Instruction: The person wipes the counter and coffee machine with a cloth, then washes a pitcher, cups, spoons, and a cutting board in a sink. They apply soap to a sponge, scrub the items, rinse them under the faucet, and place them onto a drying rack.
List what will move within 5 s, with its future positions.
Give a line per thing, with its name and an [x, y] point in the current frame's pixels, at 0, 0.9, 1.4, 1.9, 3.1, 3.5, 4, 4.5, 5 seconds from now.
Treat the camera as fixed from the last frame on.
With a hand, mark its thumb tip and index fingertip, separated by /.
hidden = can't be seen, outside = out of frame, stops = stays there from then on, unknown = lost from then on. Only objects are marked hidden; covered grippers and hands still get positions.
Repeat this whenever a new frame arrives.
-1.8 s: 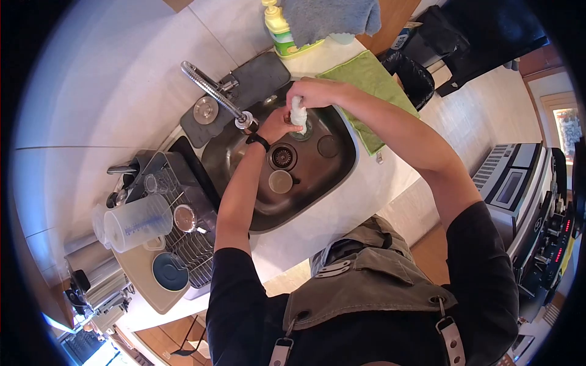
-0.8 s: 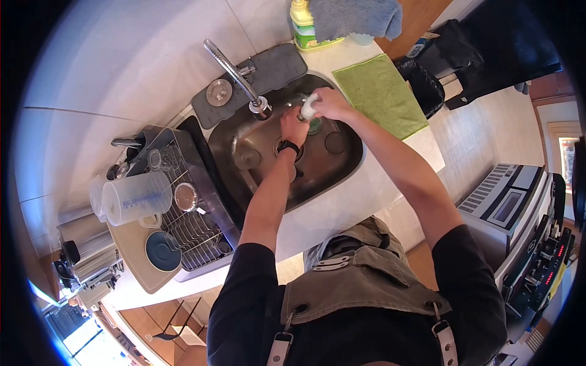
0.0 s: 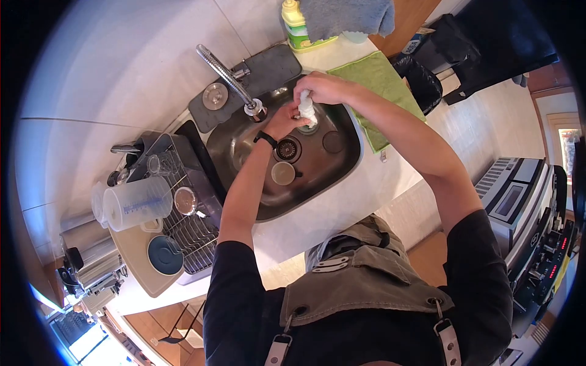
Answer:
white dishcloth: [307, 108] [305, 108] [333, 139] [339, 160] [293, 143] [297, 148] [295, 152] [287, 141] [272, 133]
clear tub of green soap: [307, 124] [310, 122] [306, 118] [295, 72] [273, 57] stops
left hand: [311, 120]/[312, 107] [308, 121]/[298, 106] [313, 128]/[295, 108] [311, 79]/[275, 60] [287, 144]/[286, 134] [283, 144]/[287, 144] [283, 146]/[282, 146] [268, 139]/[261, 141] [269, 132]/[273, 132]
right hand: [311, 98]/[299, 101] [310, 102]/[306, 98] [345, 139]/[341, 131] [350, 158]/[344, 149] [299, 125]/[293, 128] [298, 133]/[295, 134] [301, 123]/[303, 125] [299, 114]/[308, 111] [276, 135]/[278, 126]

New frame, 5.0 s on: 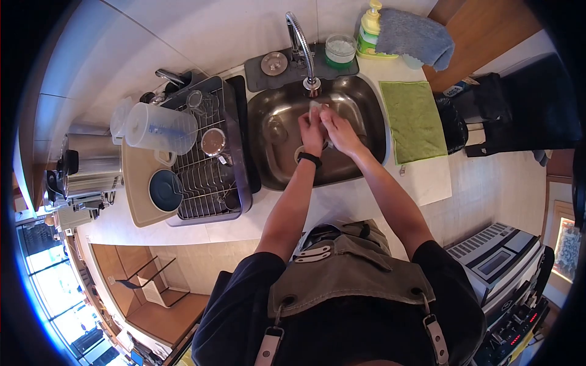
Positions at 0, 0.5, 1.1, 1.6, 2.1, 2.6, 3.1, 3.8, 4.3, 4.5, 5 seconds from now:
white dishcloth: [317, 113] [324, 129] [333, 136] [363, 129] [355, 119] [350, 118] [324, 134] [328, 127] [330, 130] [334, 131] [329, 125]
clear drinking glass: [276, 131] [276, 131] [276, 131] [277, 129] [327, 128] [344, 135] [319, 133] [319, 128] [326, 129] [326, 128] [324, 124]
left hand: [313, 111]/[315, 114] [314, 117]/[310, 117] [318, 130]/[309, 121] [287, 135]/[272, 120] [312, 109]/[322, 113] [337, 115]/[345, 120] [317, 115]/[321, 118] [305, 114]/[312, 116] [313, 105]/[320, 110] [310, 110]/[320, 110] [317, 108]/[328, 113]
right hand: [323, 115]/[324, 109] [326, 134]/[325, 123] [338, 136]/[339, 136] [363, 126]/[364, 121] [357, 120]/[357, 108] [346, 114]/[340, 116] [339, 147]/[326, 140] [333, 128]/[330, 118] [334, 135]/[322, 127] [336, 134]/[325, 125] [338, 131]/[326, 124]

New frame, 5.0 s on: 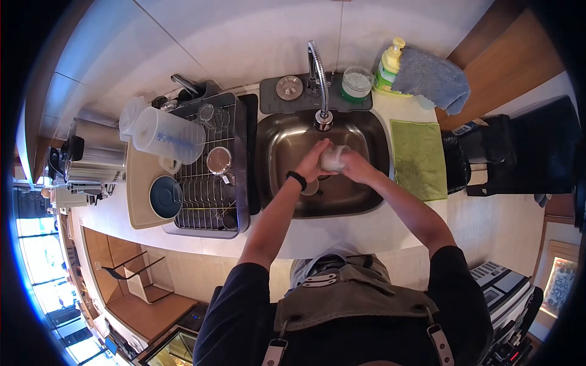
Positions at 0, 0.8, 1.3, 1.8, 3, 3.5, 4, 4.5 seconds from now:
white dishcloth: [335, 158] [334, 154] [335, 157] [339, 161] [329, 153] [340, 153] [325, 169] [357, 169]
clear drinking glass: [331, 158] [327, 157] [328, 160] [332, 159] [323, 160] [333, 165] [314, 153] [283, 153]
left hand: [326, 141]/[335, 147] [318, 143]/[327, 147] [313, 147]/[321, 151] [329, 161]/[321, 150] [311, 152]/[316, 143] [336, 159]/[331, 148] [307, 153]/[308, 140] [281, 153]/[280, 152]
right hand: [343, 166]/[332, 157] [333, 169]/[335, 152] [335, 148]/[334, 151] [333, 146]/[328, 148] [338, 144]/[334, 141] [357, 141]/[339, 136] [325, 152]/[319, 156] [363, 155]/[354, 154]

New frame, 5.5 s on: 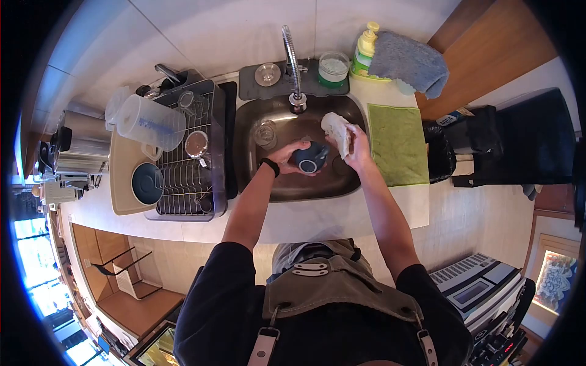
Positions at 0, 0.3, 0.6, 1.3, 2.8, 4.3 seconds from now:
white dishcloth: [337, 133] [307, 142] [309, 145] [309, 143] [308, 146] [298, 145]
dark blue cup with white inside: [309, 158] [296, 140] [299, 134] [299, 133] [304, 137] [289, 140]
left hand: [308, 141]/[320, 148] [292, 120]/[303, 129] [294, 125]/[290, 122] [290, 122]/[300, 120] [290, 125]/[301, 125] [285, 130]/[297, 131]
right hand: [348, 123]/[339, 122] [307, 139]/[307, 145] [309, 131]/[303, 139] [302, 140]/[304, 141] [300, 154]/[306, 146] [295, 155]/[298, 144]

